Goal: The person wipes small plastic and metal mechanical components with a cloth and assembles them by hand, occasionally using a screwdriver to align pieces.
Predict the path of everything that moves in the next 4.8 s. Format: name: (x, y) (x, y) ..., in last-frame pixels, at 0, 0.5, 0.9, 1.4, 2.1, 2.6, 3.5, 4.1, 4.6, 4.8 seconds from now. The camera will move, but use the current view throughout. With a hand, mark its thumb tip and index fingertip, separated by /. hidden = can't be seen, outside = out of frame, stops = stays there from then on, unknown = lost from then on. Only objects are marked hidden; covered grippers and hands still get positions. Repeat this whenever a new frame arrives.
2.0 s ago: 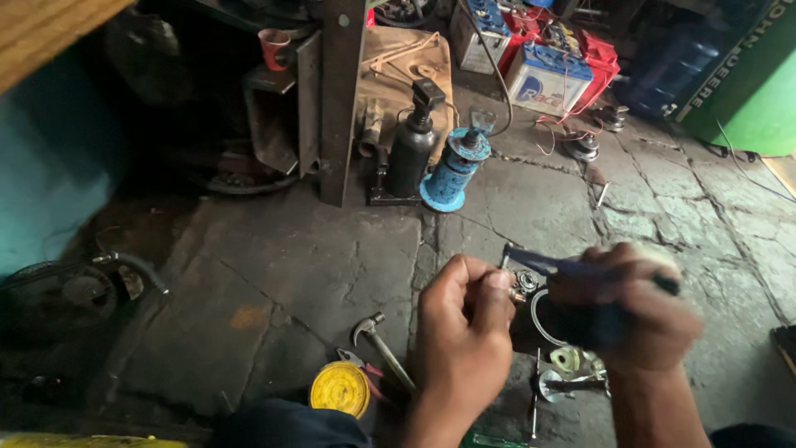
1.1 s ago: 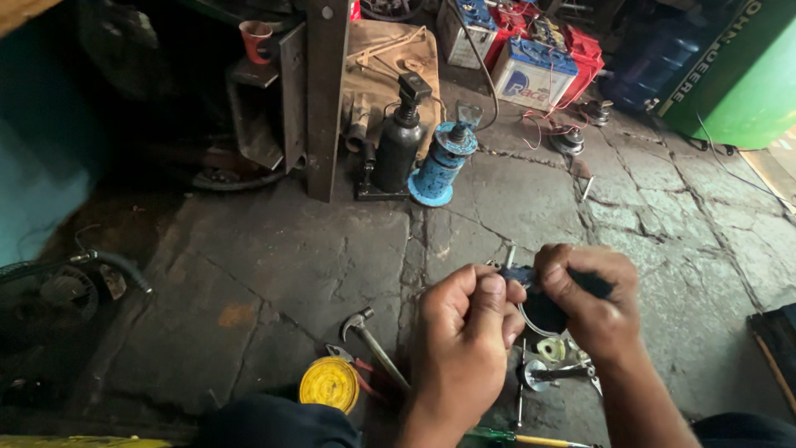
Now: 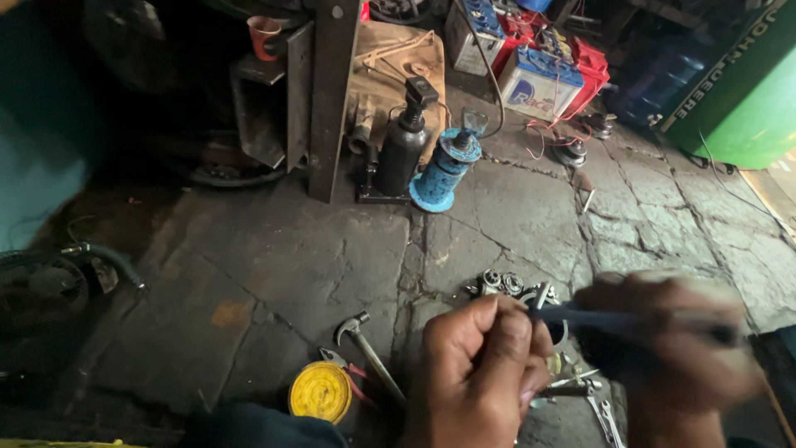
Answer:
dark blue cloth rag: (612, 342) (615, 344) (653, 384) (636, 367) (622, 340) (606, 303) (630, 352) (611, 311) (767, 362) (754, 388)
long thin metal bolt: (539, 301) (527, 306) (535, 306) (511, 290) (511, 270) (484, 270) (502, 276) (497, 287) (553, 320) (552, 319)
left hand: (524, 316)/(539, 352) (531, 326)/(524, 328) (524, 318)/(536, 343) (498, 303)/(517, 333) (501, 276)/(519, 303) (478, 276)/(494, 296) (491, 285)/(505, 308) (496, 293)/(507, 318) (546, 331)/(552, 323) (536, 328)/(554, 329)
right hand: (688, 335)/(655, 349) (632, 320)/(610, 322) (778, 369)/(700, 403) (646, 325)/(648, 364) (725, 285)/(672, 318) (565, 282)/(578, 298) (678, 318)/(640, 337) (618, 275)/(608, 304) outside (788, 359)/(760, 369)

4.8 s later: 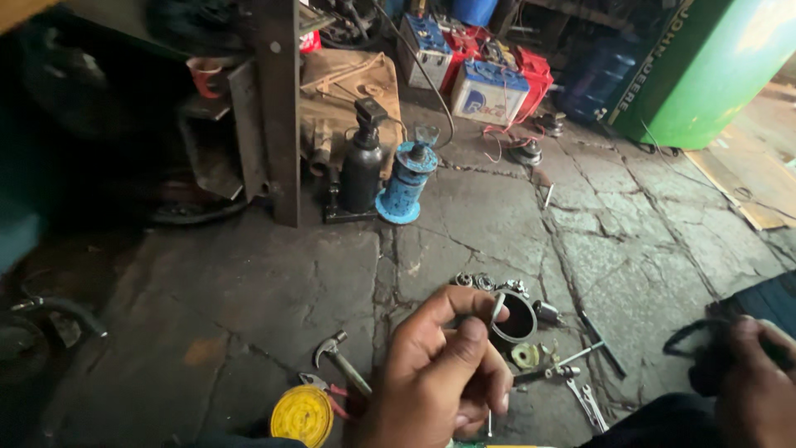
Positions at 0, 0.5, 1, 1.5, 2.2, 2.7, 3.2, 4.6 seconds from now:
dark blue cloth rag: (711, 358) (669, 353) (663, 350) (658, 350) (613, 378) (549, 388) (563, 382) (600, 403)
long thin metal bolt: (495, 314) (496, 324) (496, 322) (498, 314) (496, 335) (487, 327) (478, 319) (485, 323)
left hand: (479, 324)/(499, 324) (485, 326)/(512, 329) (482, 327)/(503, 334) (488, 330)/(487, 323) (491, 348)/(488, 350) (477, 332)/(469, 334) (476, 329)/(479, 309) (480, 332)/(466, 331)
right hand: (736, 326)/(715, 340) (693, 314)/(680, 325) (683, 309)/(669, 326) (677, 309)/(662, 325) (627, 339)/(629, 341) (558, 349)/(542, 374) (593, 353)/(562, 355) (671, 363)/(627, 395)

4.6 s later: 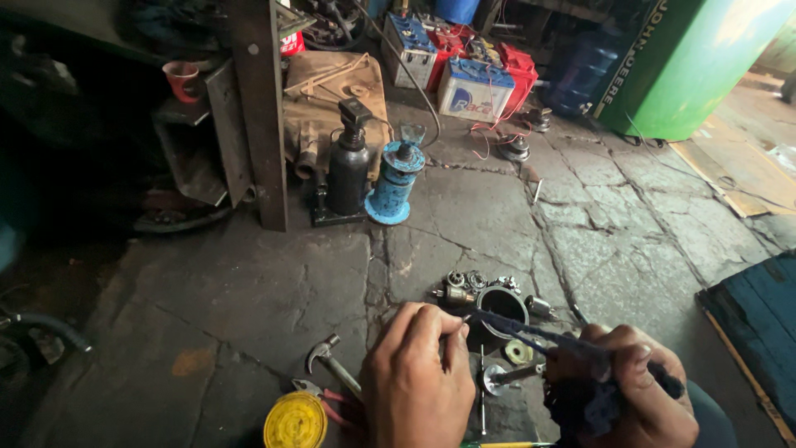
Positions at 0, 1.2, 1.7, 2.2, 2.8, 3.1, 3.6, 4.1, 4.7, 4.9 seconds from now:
dark blue cloth rag: (582, 392) (573, 382) (563, 388) (562, 388) (573, 385) (602, 389) (578, 365) (615, 376) (583, 358) (626, 391)
long thin metal bolt: (465, 319) (467, 345) hidden hidden (480, 330) (488, 331) stops
left hand: (461, 328)/(447, 328) (456, 353)/(450, 363) (484, 403)/(478, 396) (500, 364)/(490, 373) (478, 333)/(482, 341) (482, 333)/(477, 339) (485, 336)/(495, 349) stops
right hand: (648, 349)/(608, 382) (591, 340)/(578, 368) (556, 333)/(546, 352) (572, 354)/(563, 371) (585, 351)/(570, 363) (657, 353)/(623, 384) (589, 338)/(583, 336) (691, 338)/(644, 372) (592, 327)/(584, 348) (697, 347)/(649, 379)

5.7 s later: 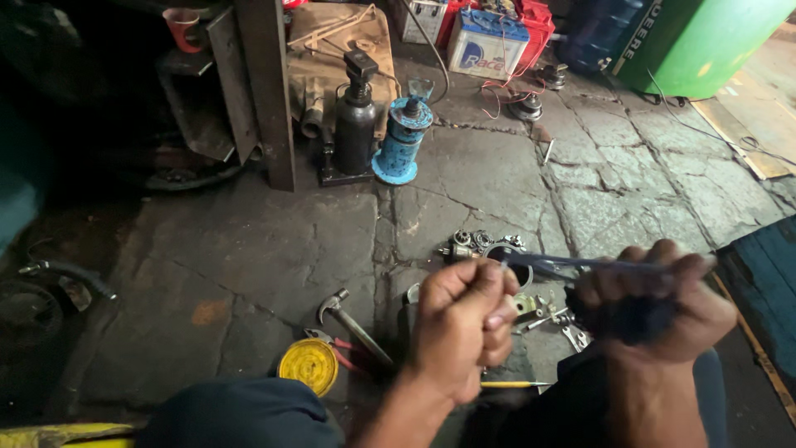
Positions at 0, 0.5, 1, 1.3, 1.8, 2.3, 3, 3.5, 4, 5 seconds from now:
dark blue cloth rag: (628, 311) (583, 274) (601, 284) (605, 304) (615, 304) (622, 308) (620, 309) (601, 317) (696, 311) hidden
long thin metal bolt: (504, 266) (502, 265) (507, 258) (490, 255) (512, 274) (516, 264) (518, 261) (536, 260) (527, 270) (518, 282)
left hand: (494, 267)/(506, 290) (495, 271)/(507, 291) (495, 274)/(501, 287) (475, 261)/(492, 280) (514, 293)/(520, 296) (502, 281)/(514, 299) (504, 276)/(513, 292) (497, 275)/(515, 297) (439, 271)/(443, 274) (474, 293)/(469, 289)
right hand: (711, 259)/(666, 297) (558, 246)/(573, 263) (587, 253)/(586, 269) (627, 271)/(613, 293) (672, 268)/(631, 300) (679, 264)/(627, 292) (674, 264)/(629, 293) (642, 270)/(608, 286) (755, 277)/(738, 284) unknown

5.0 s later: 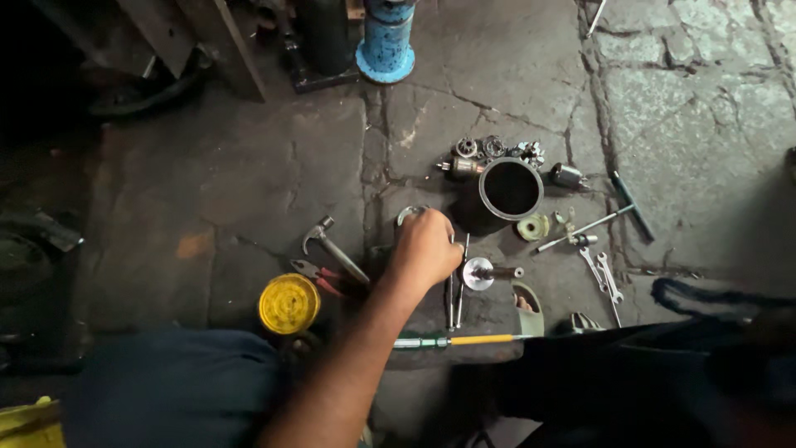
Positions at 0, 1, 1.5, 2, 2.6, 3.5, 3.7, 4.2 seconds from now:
long thin metal bolt: (450, 296) (459, 167) (395, 231) (355, 223) stops
long thin metal bolt: (461, 284) (422, 207) (396, 229) (364, 222) stops
left hand: (456, 243)/(450, 237) (395, 170)/(393, 180) (398, 196)/(394, 200) (371, 183)/(354, 173) (414, 272)/(413, 242) (409, 288)/(403, 266) (409, 285)/(400, 275) (414, 281)/(407, 268)

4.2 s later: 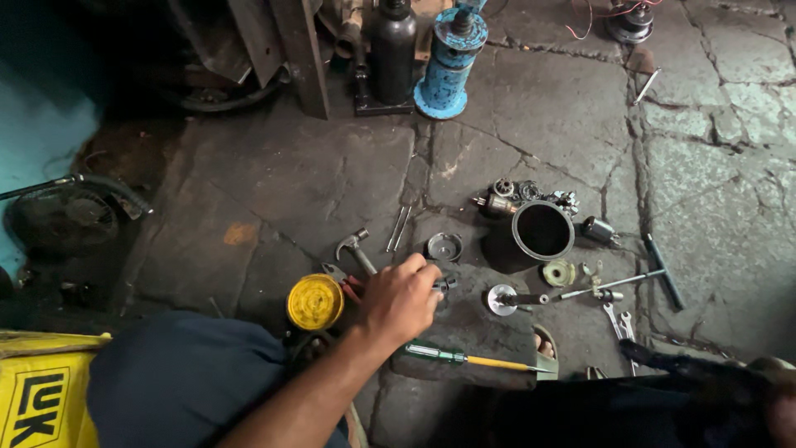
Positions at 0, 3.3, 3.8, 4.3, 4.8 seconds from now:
dark blue cloth rag: hidden hidden (392, 361) (438, 362) (499, 387)
pair of small metal sockets: (444, 284) (353, 233) stops
left hand: (440, 295)/(435, 282) (324, 121)/(318, 97) (344, 315)/(403, 293) (423, 381)/(435, 349) (530, 314)/(506, 350)

